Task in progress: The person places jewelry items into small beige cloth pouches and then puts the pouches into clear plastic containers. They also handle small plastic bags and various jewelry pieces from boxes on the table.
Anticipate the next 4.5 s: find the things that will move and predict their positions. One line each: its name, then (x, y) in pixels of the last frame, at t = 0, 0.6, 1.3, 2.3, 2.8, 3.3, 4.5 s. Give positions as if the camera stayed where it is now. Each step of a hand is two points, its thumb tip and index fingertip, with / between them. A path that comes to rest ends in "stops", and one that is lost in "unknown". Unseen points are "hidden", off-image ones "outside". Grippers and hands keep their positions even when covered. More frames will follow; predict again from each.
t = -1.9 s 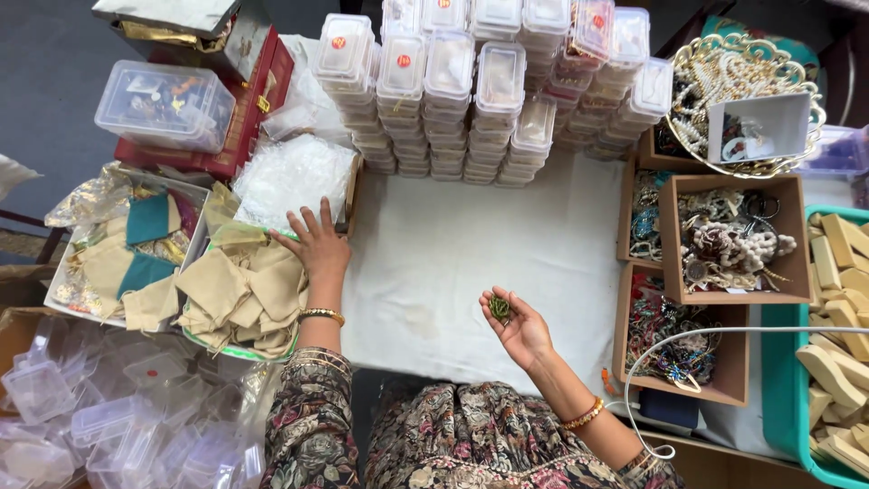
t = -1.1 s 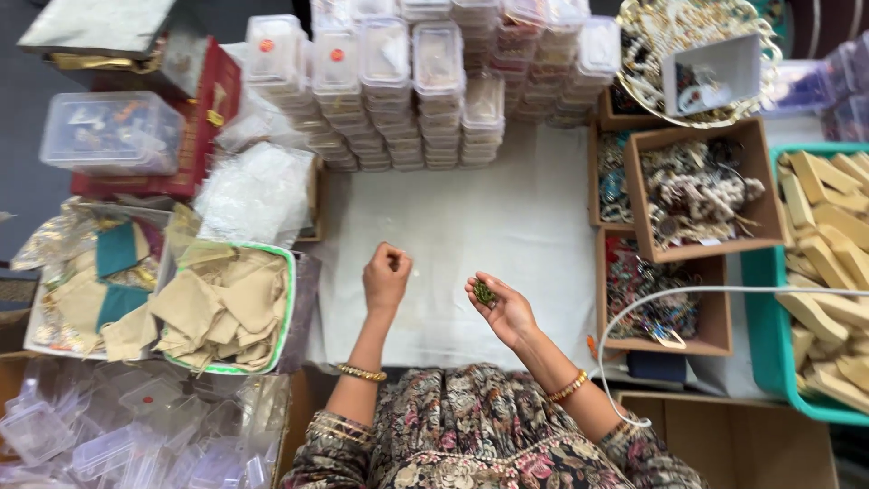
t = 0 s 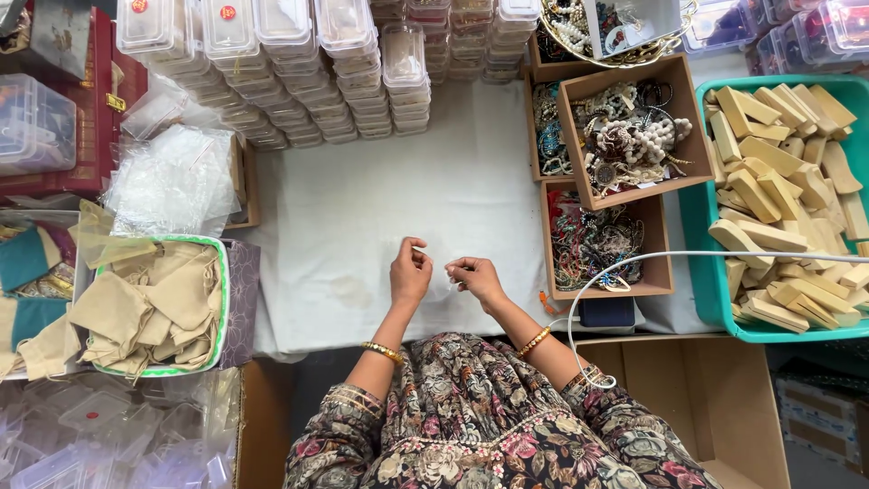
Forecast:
green bead necklace: (458, 276) (466, 258) (441, 247) (451, 254) (456, 258) (480, 252) (473, 262)
small clear plastic bag: (414, 269) (421, 264) (434, 255) (451, 257) (466, 260) (459, 242) (445, 244)
left hand: (429, 260)/(422, 247) (444, 270)/(452, 250) (438, 256)/(435, 231) (442, 260)/(442, 232) (462, 264)/(457, 251) (424, 256)/(425, 255) (412, 245)/(400, 236)
right hand: (449, 268)/(446, 270) (462, 263)/(461, 244) (448, 289)/(454, 259) (467, 273)/(470, 264) (482, 257)/(476, 216) (496, 237)/(492, 218) (485, 234)/(487, 231)

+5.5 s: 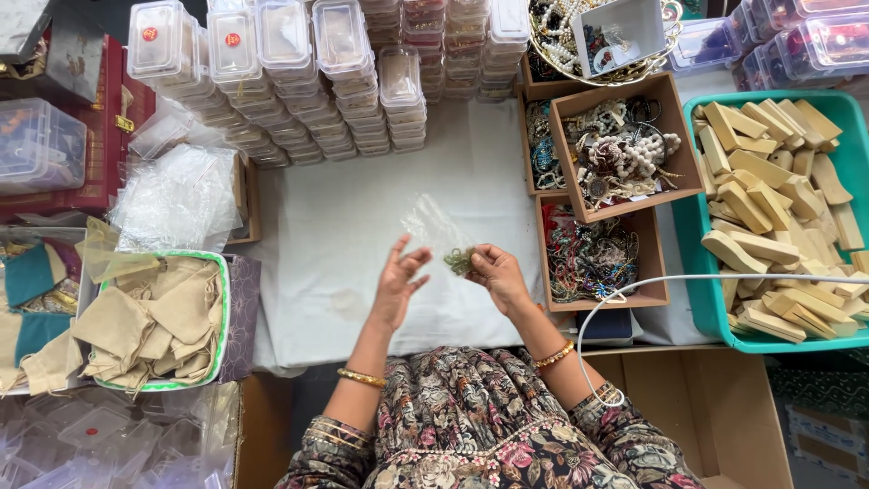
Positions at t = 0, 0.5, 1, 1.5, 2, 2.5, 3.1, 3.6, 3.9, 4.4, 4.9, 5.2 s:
green bead necklace: (459, 261) (446, 287) (449, 289) (448, 278) (449, 287) (440, 283) (445, 284) (447, 282) (445, 278) (444, 281) (439, 268) (434, 267)
small clear plastic bag: (439, 234) (451, 261) (451, 267) (450, 267) (449, 275) (441, 272) (450, 282) (454, 281) (452, 276) (448, 281) (444, 265) (434, 262)
left hand: (418, 257)/(411, 237) (438, 265)/(446, 262) (443, 265)/(428, 238) (446, 271)/(447, 253) (441, 268)/(436, 261) (431, 273)/(423, 257) (445, 274)/(449, 262) (446, 279)/(450, 259) (443, 278)/(446, 258) (444, 277)/(443, 256) (409, 256)/(429, 249) (424, 264)/(428, 262)
right hand: (473, 255)/(469, 253) (461, 258)/(464, 241) (466, 255)/(477, 240) (459, 267)/(462, 245) (456, 269)/(460, 264) (455, 278)/(458, 275) (455, 276)/(463, 258) (460, 268)/(465, 258) (459, 266)/(464, 249) (459, 269)/(454, 254) (450, 265)/(450, 257) (443, 272)/(441, 248)

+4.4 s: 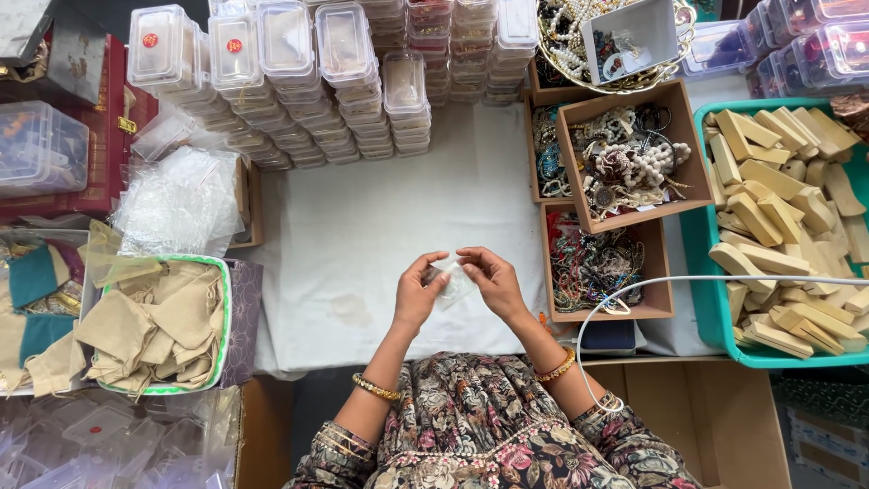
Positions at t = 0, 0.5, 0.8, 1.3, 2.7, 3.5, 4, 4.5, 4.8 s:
green bead necklace: (448, 281) (444, 268) (438, 267) (414, 280) (406, 308) (426, 264) (420, 271) (426, 294) (426, 304)
small clear plastic bag: (452, 281) (449, 265) (439, 261) (416, 275) (406, 298) (426, 259) (421, 267) (427, 289) (426, 301)
left hand: (448, 276)/(448, 255) (414, 255)/(434, 249) (428, 263)/(432, 261) (394, 265)/(399, 264) (395, 284)/(395, 287) (174, 351)/(149, 345) (274, 419)/(247, 421) (231, 403)/(237, 414) (231, 387)/(249, 393)
right hand: (463, 269)/(458, 254) (455, 265)/(455, 256) (447, 272)/(446, 247) (425, 275)/(420, 264) (408, 302)/(400, 294) (432, 255)/(428, 249) (427, 262)/(421, 257) (430, 284)/(425, 280) (430, 293)/(426, 289)

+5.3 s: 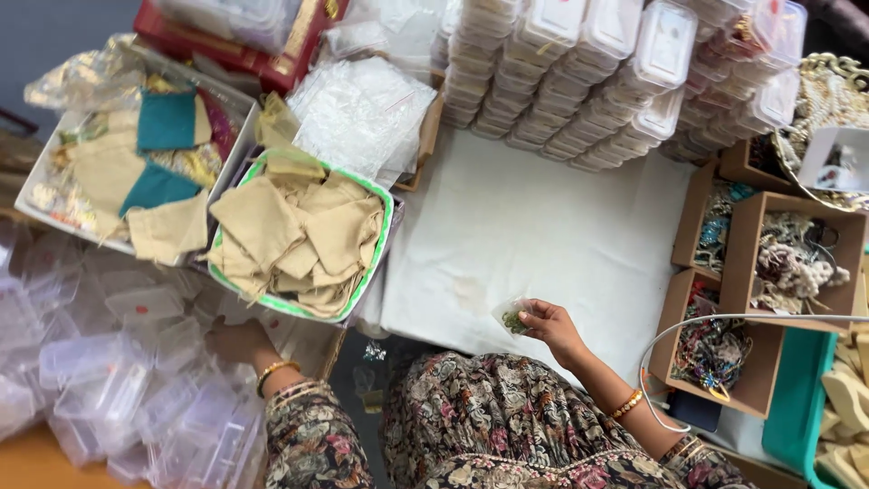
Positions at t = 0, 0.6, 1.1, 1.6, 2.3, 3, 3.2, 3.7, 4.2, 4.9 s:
green bead necklace: (515, 321) (521, 327) (546, 291) (571, 312) (576, 310) (583, 312) (579, 318) (567, 312) (572, 313) (610, 319)
small clear plastic bag: (513, 316) (521, 323) (546, 288) (574, 309) (577, 308) (585, 308) (582, 315) (568, 309) (573, 310) (615, 316)
small clear plastic container: hidden hidden (217, 300) (559, 280) (595, 282) (560, 289) (541, 276) (529, 280) stops
beige cloth drawstring pouch: (257, 223) (257, 223) (257, 223) (257, 223) (257, 223) (257, 223) (257, 223) (257, 223) (259, 247) (561, 278)
left hand: (251, 318)/(222, 318) (277, 309)/(260, 301) (194, 347)/(185, 321) (545, 298)/(538, 271) (546, 290)/(536, 278) (552, 292)/(530, 274) (532, 284)/(516, 266) (437, 266)/(439, 251) (260, 257)/(261, 248) (555, 323)/(563, 312)
right hand: (522, 313)/(514, 306) (528, 319)/(520, 312) (560, 287)/(548, 279) (586, 308)/(577, 298) (575, 309)/(576, 302) (594, 305)/(584, 294) (590, 310)/(582, 306) (578, 306)/(571, 300) (581, 307)/(574, 299) (625, 322)/(621, 318)

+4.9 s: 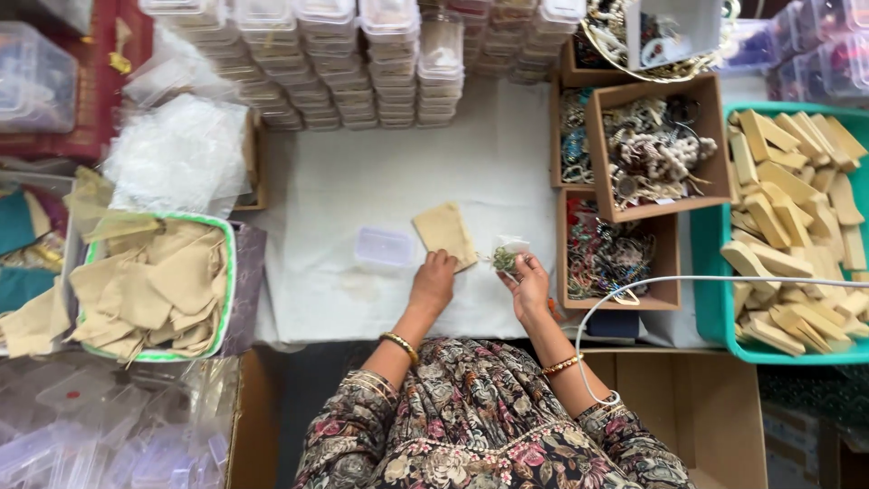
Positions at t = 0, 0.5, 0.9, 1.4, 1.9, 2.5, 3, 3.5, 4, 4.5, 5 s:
green bead necklace: (504, 259) (464, 291) (459, 283) (462, 276) (469, 266) hidden hidden hidden hidden hidden hidden
small clear plastic bag: (508, 254) (466, 289) (462, 280) (466, 271) (474, 262) (475, 252) (464, 262) hidden hidden hidden hidden
beige cloth drawstring pouch: (444, 235) (439, 233) (436, 239) (436, 240) (444, 233) (433, 251) (436, 261) (426, 257) stops
left hand: (450, 280)/(454, 268) (448, 264)/(445, 264) (444, 270)/(443, 267) (448, 274)/(451, 265) (451, 272)/(456, 249) (467, 272)/(471, 254) (449, 247)/(451, 241) (470, 271)/(462, 229) (461, 285)/(461, 226) (479, 288)/(466, 225) (444, 265)/(442, 235)
right hand: (518, 257)/(514, 254) (475, 286)/(474, 282) (472, 278)/(473, 275) (472, 275)/(476, 273) (479, 267)/(484, 268) (473, 261)/(478, 262) (466, 268)/(468, 264) (459, 267)/(462, 266) (463, 268)/(464, 266) (459, 266)/(459, 264) (452, 265)/(451, 263)

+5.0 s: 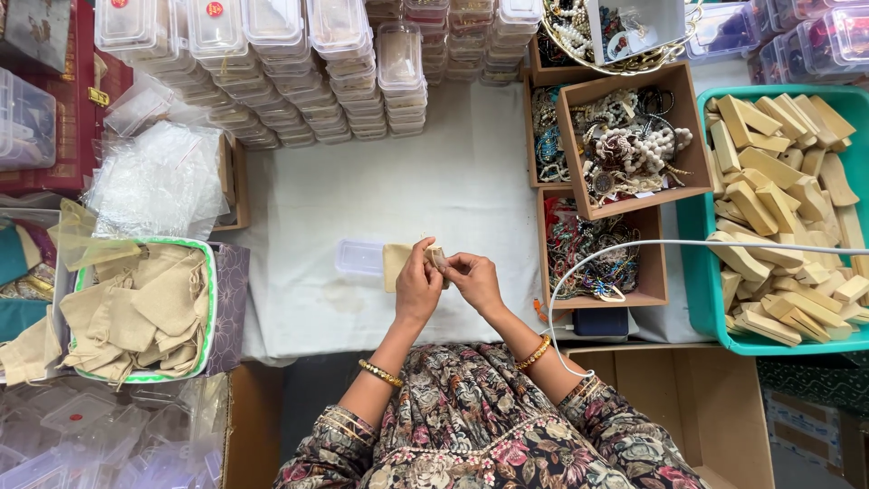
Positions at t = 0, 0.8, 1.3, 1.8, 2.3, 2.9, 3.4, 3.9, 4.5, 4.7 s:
beige cloth drawstring pouch: (414, 268) (406, 267) (430, 273) (417, 283) (426, 257) (436, 250) (435, 258) (432, 276) (433, 264) (435, 268)
left hand: (433, 269)/(429, 239) (427, 261)/(430, 240) (427, 263)/(423, 241) (433, 268)/(439, 248) (435, 262)/(432, 246) (461, 274)/(460, 284) (457, 286)/(455, 284) (422, 264)/(426, 249) (418, 253)/(417, 250) (417, 253)/(419, 255)
right hand: (442, 268)/(441, 266) (439, 264)/(437, 260) (444, 269)/(444, 266) (442, 271)/(444, 272) (450, 260)/(444, 261) (461, 263)/(452, 251) (460, 267)/(449, 263) (457, 271)/(446, 261) (445, 266)/(448, 255) (444, 266)/(445, 251)

